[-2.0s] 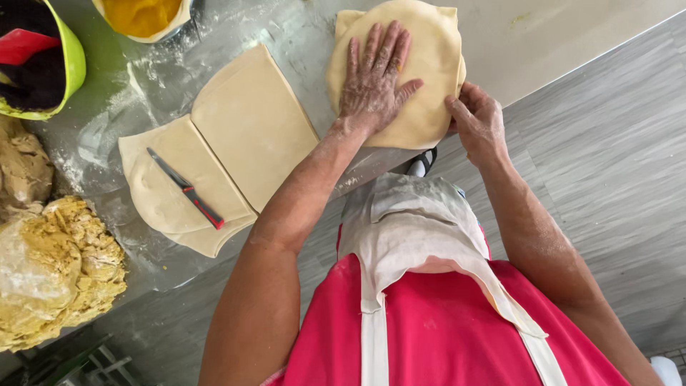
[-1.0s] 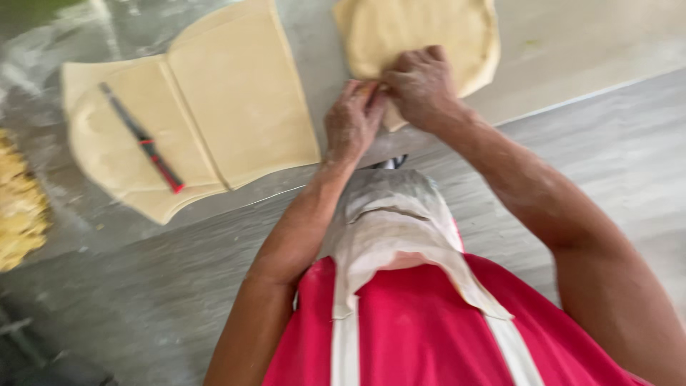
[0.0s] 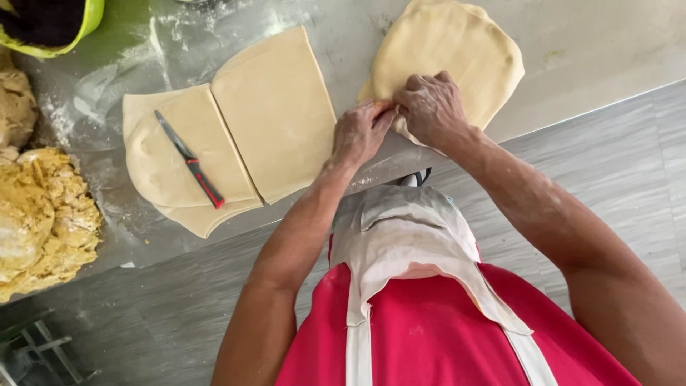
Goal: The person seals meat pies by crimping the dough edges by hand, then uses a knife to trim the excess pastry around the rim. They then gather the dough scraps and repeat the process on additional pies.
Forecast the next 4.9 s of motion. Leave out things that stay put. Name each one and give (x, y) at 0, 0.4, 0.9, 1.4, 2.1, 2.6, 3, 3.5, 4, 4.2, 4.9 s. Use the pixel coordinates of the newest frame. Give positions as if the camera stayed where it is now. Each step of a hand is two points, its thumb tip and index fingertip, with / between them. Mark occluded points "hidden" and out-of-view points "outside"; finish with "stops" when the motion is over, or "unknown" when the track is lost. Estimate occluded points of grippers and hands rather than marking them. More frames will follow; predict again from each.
pie in metal tin: (446, 69) (457, 64) (450, 63) (445, 66) (454, 64) (452, 75) (452, 86) (444, 88) (480, 56) (479, 73) (480, 84)
left hand: (391, 93)/(388, 85) (396, 89)/(394, 83) (393, 92)/(391, 82) (393, 104)/(388, 94) (393, 101)/(389, 88) (392, 103)/(391, 92) (391, 99)/(391, 88) (392, 106)/(391, 98) (413, 93)/(413, 82) (415, 94)/(413, 83) (420, 90)/(420, 78)
right hand: (397, 97)/(396, 94) (400, 92)/(402, 89) (394, 86)/(395, 85) (397, 100)/(395, 96) (400, 98)/(396, 91) (399, 103)/(400, 101) (395, 103)/(396, 99) (387, 107)/(388, 101) (417, 97)/(419, 92) (418, 97)/(419, 90) (424, 96)/(426, 90)

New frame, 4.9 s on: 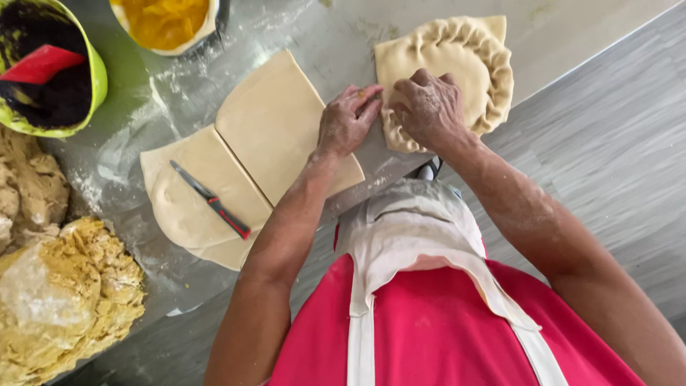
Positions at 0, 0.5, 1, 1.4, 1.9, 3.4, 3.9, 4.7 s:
pie in metal tin: (445, 84) (450, 94) (433, 116) (407, 119) (435, 130) (464, 75) (469, 110) (477, 141)
knife with red and black handle: (212, 200) (212, 200) (212, 200) (212, 200) (225, 236) (263, 151) (305, 165) (283, 175)
left hand: (385, 103)/(385, 90) (393, 90)/(393, 80) (375, 114)/(372, 100) (375, 171)/(384, 170) (257, 213)/(231, 212) (323, 129)/(311, 112) (322, 124)/(310, 107) (347, 153)/(335, 127)
right hand: (392, 107)/(394, 100) (397, 93)/(400, 87) (419, 77)/(423, 63) (441, 76)/(445, 69) (404, 110)/(385, 107) (464, 69)/(427, 62) (468, 65)/(432, 62) (494, 106)/(456, 92)

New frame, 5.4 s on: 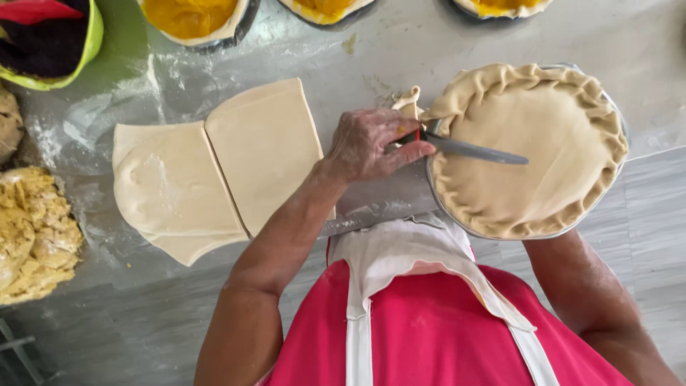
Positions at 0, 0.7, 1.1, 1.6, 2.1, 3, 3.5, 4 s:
pie in metal tin: (526, 150) (508, 169) (504, 154) (514, 177) (532, 116) outside hidden hidden
knife with red and black handle: (439, 142) (387, 86) (408, 138) (371, 110) (456, 80) outside outside (428, 7)
left hand: (410, 130)/(404, 116) (386, 99)/(376, 94) (389, 152)/(388, 142) (373, 113)/(377, 120) (462, 94)/(457, 112) outside outside (435, 31)/(424, 26)
right hand: (548, 131)/(512, 113) (541, 126)/(503, 110) (529, 127)/(495, 111) (529, 125)/(487, 114) (642, 125)/(585, 101) outside outside outside

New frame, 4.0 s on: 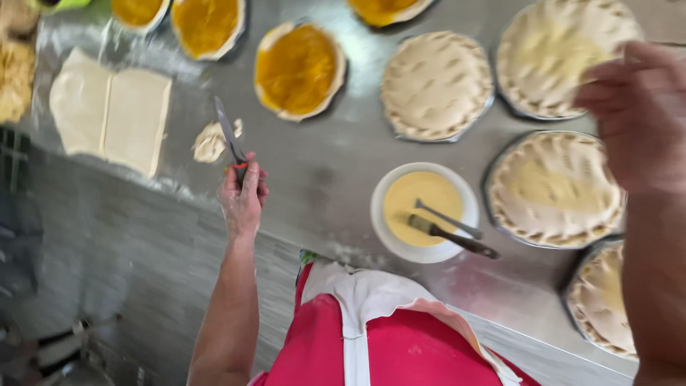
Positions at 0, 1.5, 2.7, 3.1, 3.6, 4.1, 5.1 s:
knife with red and black handle: (237, 155) (265, 177) stops
pie in metal tin: (300, 71) (300, 71) (300, 71) (300, 71) (300, 71) (356, 170) (371, 183)
square sheet of pastry dough: (137, 120) (150, 216) (163, 274) (317, 232) (327, 209) (330, 189) (354, 193)
left hand: (254, 171)/(254, 163) (176, 170)/(170, 154) (177, 231)/(188, 227) (294, 173)/(302, 168) (299, 189)/(304, 183) (364, 236)/(383, 206) (394, 254)/(405, 212)
right hand: (653, 80)/(641, 48) (209, 187)/(206, 169) (273, 254)/(271, 249) (400, 243)/(414, 234) (378, 233)/(380, 226) (410, 216)/(418, 202) (438, 197)/(427, 199)

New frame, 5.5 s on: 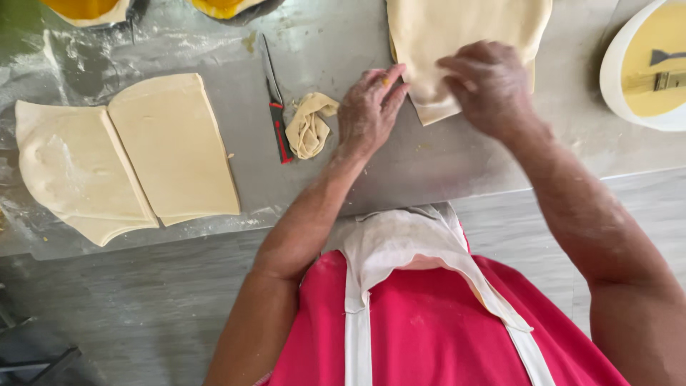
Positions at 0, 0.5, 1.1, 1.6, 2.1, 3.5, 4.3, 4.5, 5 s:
pie in metal tin: (467, 38) (474, 42) (482, 57) (477, 72) (484, 85) (497, 99) (516, 85) (524, 88) (519, 107)
square sheet of pastry dough: (467, 41) (473, 47) (483, 60) (475, 73) (481, 87) (492, 101) (510, 87) (517, 90) (513, 109)
left hand: (402, 91)/(398, 73) (407, 75)/(404, 63) (406, 66)/(403, 51) (415, 106)/(414, 97) (424, 115)/(416, 108) (437, 116)/(437, 104) (450, 102)/(446, 93) (447, 112)/(446, 99) (450, 116)/(450, 108)
right hand: (452, 84)/(446, 68) (416, 66)/(409, 65) (411, 62)/(410, 59) (419, 102)/(414, 102) (436, 120)/(431, 116) (430, 118)/(431, 111) (453, 117)/(450, 109) (455, 114)/(455, 96) (455, 124)/(457, 116)

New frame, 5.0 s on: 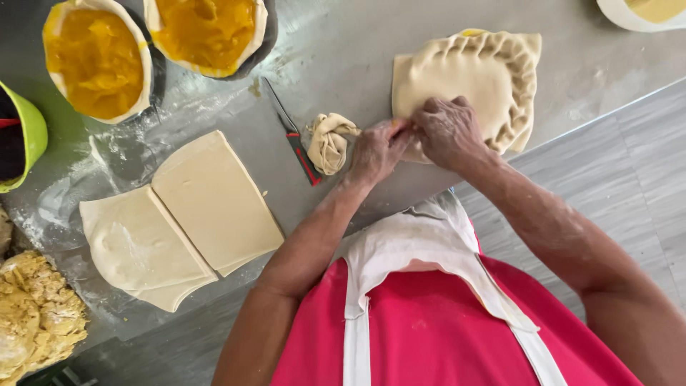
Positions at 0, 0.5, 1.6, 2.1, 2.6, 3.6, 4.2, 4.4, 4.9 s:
knife with red and black handle: (293, 134) (293, 134) (293, 134) (286, 143) (377, 114) (351, 127) (380, 149) (362, 145) (371, 146)
pie in metal tin: (467, 94) (476, 104) (454, 111) (460, 110) (521, 63) (460, 128) (455, 138) (455, 139) (460, 110)
square sheet of pastry dough: (467, 94) (476, 104) (454, 111) (460, 110) (521, 63) (460, 128) (455, 138) (455, 139) (460, 110)
left hand: (409, 122)/(408, 112) (409, 125)/(408, 114) (407, 158)/(408, 150) (296, 148)/(270, 134) (368, 147)/(368, 134) (345, 149)/(337, 135) (356, 171)/(351, 148) (352, 162)/(340, 146) (359, 157)/(346, 143)
right hand: (417, 126)/(417, 118) (422, 130)/(424, 109) (495, 69)/(507, 49) (488, 63)/(453, 47) (478, 42)/(435, 12) (461, 99)/(420, 81) (459, 104)/(416, 86) (460, 103)/(417, 85) (467, 78)/(417, 62)

